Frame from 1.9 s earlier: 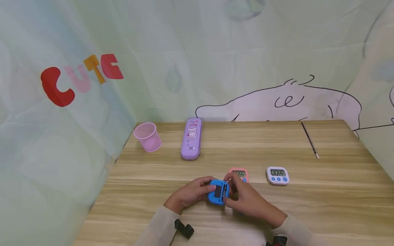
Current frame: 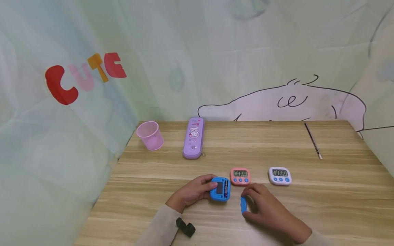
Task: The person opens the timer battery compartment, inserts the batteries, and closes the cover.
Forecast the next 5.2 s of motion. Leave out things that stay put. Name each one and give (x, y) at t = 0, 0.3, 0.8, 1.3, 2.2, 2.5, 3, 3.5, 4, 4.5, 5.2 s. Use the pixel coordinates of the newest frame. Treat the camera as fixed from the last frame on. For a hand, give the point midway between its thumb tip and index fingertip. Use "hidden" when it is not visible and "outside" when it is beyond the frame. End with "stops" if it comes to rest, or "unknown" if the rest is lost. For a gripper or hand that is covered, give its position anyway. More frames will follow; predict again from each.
blue battery cover: (244, 205) (244, 205) (240, 198) (234, 190) (228, 190) stops
right hand: (234, 204) (234, 204) (231, 196) (226, 186) (221, 185) (221, 186) (221, 186) (221, 187) (221, 186) (220, 187) (223, 183)

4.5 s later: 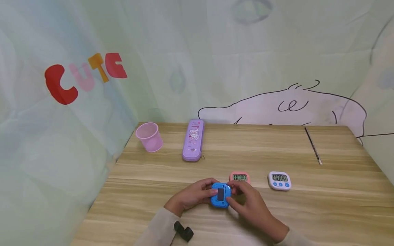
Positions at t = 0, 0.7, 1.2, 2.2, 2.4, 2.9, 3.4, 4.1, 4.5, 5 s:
blue digital timer: (220, 195) (220, 193) (221, 194) (223, 187) (223, 186) (225, 183) (230, 175) (231, 178) (230, 178) (226, 180)
blue battery cover: (228, 195) (228, 194) (228, 194) (230, 186) (229, 185) (232, 182) hidden hidden hidden hidden
left hand: (212, 187) (212, 186) (212, 187) (214, 182) (214, 179) (213, 176) (218, 175) (221, 175) (220, 176) (216, 178)
right hand: (219, 190) (222, 186) (221, 187) (222, 183) (220, 185) (222, 182) (229, 177) (233, 176) (230, 176) (225, 179)

